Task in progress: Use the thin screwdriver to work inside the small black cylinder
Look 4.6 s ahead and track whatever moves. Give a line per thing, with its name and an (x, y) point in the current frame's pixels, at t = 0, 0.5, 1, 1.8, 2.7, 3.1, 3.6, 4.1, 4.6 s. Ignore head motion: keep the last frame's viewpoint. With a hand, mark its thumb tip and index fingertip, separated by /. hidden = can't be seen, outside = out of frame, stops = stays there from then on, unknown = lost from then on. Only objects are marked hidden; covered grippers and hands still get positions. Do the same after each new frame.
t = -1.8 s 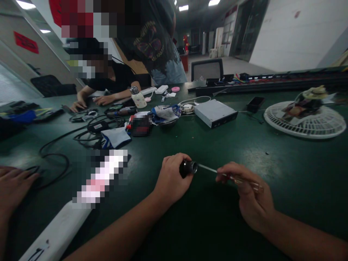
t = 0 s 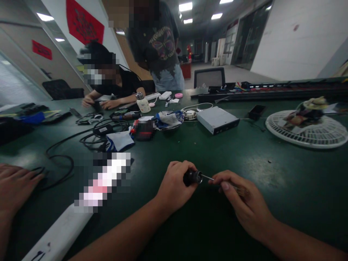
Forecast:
small black cylinder: (193, 177) (193, 173) (192, 177) (191, 173) (200, 183) (198, 181) (200, 184) (200, 186) (199, 182)
thin screwdriver with amber handle: (223, 183) (224, 180) (221, 186) (219, 173) (231, 168) (227, 169) (232, 163) (227, 167) (227, 166)
small round metal insert: hidden hidden hidden (208, 181) (210, 180) (211, 178) (216, 180) (210, 183) (210, 181)
left hand: (195, 181)/(196, 173) (194, 179)/(195, 172) (192, 179)/(195, 172) (193, 176)/(195, 169) (208, 192)/(207, 179) (206, 189)/(206, 177) (208, 193)/(207, 180) (209, 194)/(208, 181) (206, 191)/(206, 179)
right hand: (221, 182)/(212, 184) (223, 179)/(214, 183) (219, 182)/(210, 186) (217, 187)/(214, 189) (216, 183)/(227, 185) (215, 184)/(226, 186) (214, 183)/(228, 181) (211, 188)/(224, 184) (213, 185)/(225, 185)

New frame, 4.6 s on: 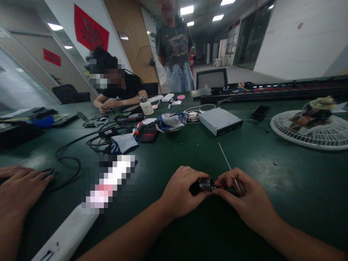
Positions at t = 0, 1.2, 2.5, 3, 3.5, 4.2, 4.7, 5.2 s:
small black cylinder: (203, 185) (205, 191) (194, 178) (195, 177) (196, 180) (193, 177) (196, 179) (204, 192)
thin screwdriver with amber handle: (231, 170) (232, 171) (227, 187) (227, 186) (227, 188) (239, 176) (226, 183) (230, 176)
small round metal insert: (214, 185) hidden hidden hidden (203, 180) (210, 184) (213, 188) (214, 189)
left hand: (210, 194)/(210, 182) (210, 198)/(212, 187) (196, 180)/(198, 175) (195, 179)/(197, 176) (195, 182)/(198, 178) (191, 179)/(198, 176) (195, 182)/(201, 177) (209, 198)/(212, 188)
right hand: (217, 189)/(229, 189) (218, 190)/(227, 190) (224, 187)/(216, 190) (223, 184)/(215, 188) (224, 184)/(215, 190) (226, 177)/(219, 177) (219, 194)/(220, 196) (217, 192)/(223, 191)

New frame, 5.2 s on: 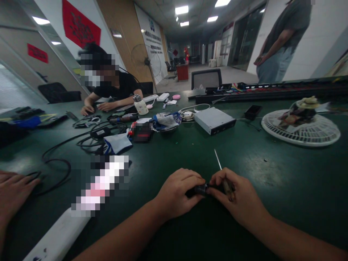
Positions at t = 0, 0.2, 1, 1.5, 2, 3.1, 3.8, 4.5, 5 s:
small black cylinder: (198, 190) (197, 191) (196, 189) (200, 191) (200, 192) (195, 186) (189, 182) stops
thin screwdriver with amber handle: (223, 174) (224, 178) (222, 181) (224, 182) (223, 180) (222, 184) (221, 192) stops
left hand: (203, 196)/(206, 186) (206, 197)/(205, 185) (205, 195)/(203, 185) (204, 194)/(205, 188) (206, 197)/(206, 189) (201, 191)/(202, 183) (192, 183)/(195, 177) (192, 184)/(196, 181) (192, 185)/(197, 181)
right hand: (211, 190)/(217, 189) (212, 189)/(218, 190) (211, 192)/(219, 194) (212, 194)/(218, 195) (214, 194)/(219, 190) (213, 195)/(219, 197) (216, 189)/(205, 194) (216, 186)/(208, 195) (215, 186)/(210, 200)

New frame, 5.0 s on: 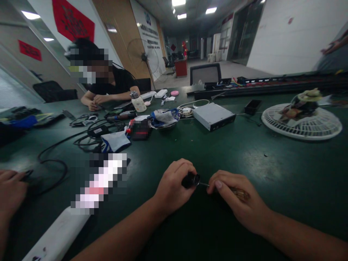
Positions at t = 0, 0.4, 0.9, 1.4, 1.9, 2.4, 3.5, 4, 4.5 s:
small black cylinder: (191, 180) (191, 181) (190, 178) (190, 180) (190, 179) (190, 172) (197, 188) (192, 180) (191, 179)
thin screwdriver with amber handle: (222, 189) (222, 190) (221, 186) (219, 186) (221, 186) (215, 178) (225, 172) (221, 172) (222, 188)
left hand: (192, 181)/(196, 177) (192, 181)/(196, 177) (191, 179)/(197, 177) (190, 178)/(196, 176) (191, 177)/(198, 176) (191, 175)/(197, 164) (200, 191)/(207, 185) (194, 181)/(197, 176) (192, 181)/(195, 177)
right hand: (215, 182)/(210, 196) (215, 182)/(209, 194) (214, 181)/(211, 195) (213, 181)/(208, 193) (216, 179)/(215, 193) (211, 185)/(210, 185) (211, 186)/(222, 184) (221, 178)/(209, 175) (221, 183)/(211, 196)

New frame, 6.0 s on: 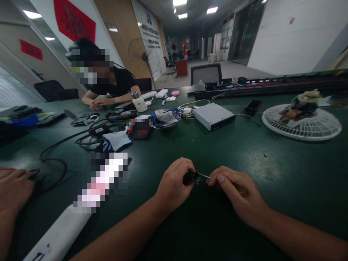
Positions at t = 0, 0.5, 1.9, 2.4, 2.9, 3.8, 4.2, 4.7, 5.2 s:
thin screwdriver with amber handle: (221, 183) (227, 175) (227, 168) (221, 181) (218, 185) (218, 180) stops
small round metal insert: (198, 181) (205, 190) hidden hidden hidden hidden hidden hidden hidden
left hand: (190, 177)/(194, 174) (187, 175)/(192, 169) (196, 182)/(202, 176) (189, 175)/(192, 170) stops
right hand: (218, 177)/(210, 189) (218, 179)/(213, 186) (217, 175)/(212, 171) (216, 183)/(209, 184) (214, 187)/(207, 189) (219, 182)/(211, 186) (217, 185)/(210, 188) (218, 183)/(211, 189) (217, 181)/(210, 184)

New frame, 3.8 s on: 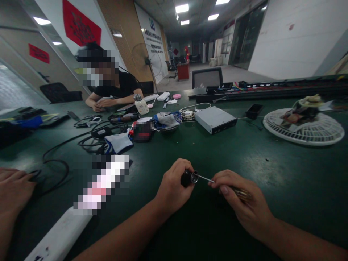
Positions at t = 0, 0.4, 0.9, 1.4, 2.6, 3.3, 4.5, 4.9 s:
small black cylinder: (189, 178) (191, 180) (190, 179) (190, 179) (192, 182) (190, 173) (201, 184) (201, 185)
thin screwdriver with amber handle: (220, 185) (222, 187) (223, 188) (221, 186) (223, 187) (210, 180) (229, 170) (236, 164)
small round metal insert: hidden hidden hidden hidden hidden (199, 181) (209, 181) (214, 181)
left hand: (190, 180)/(194, 175) (192, 182)/(196, 176) (192, 181)/(195, 175) (191, 180)/(195, 174) (193, 181)/(198, 178) (188, 176)/(194, 169) (205, 190)/(207, 179) (206, 192)/(208, 181)
right hand: (221, 187)/(213, 190) (219, 190)/(211, 193) (220, 188)/(213, 194) (219, 185)/(211, 189) (218, 182)/(212, 191) (211, 193)/(206, 196) (214, 188)/(226, 186) (216, 185)/(230, 183)

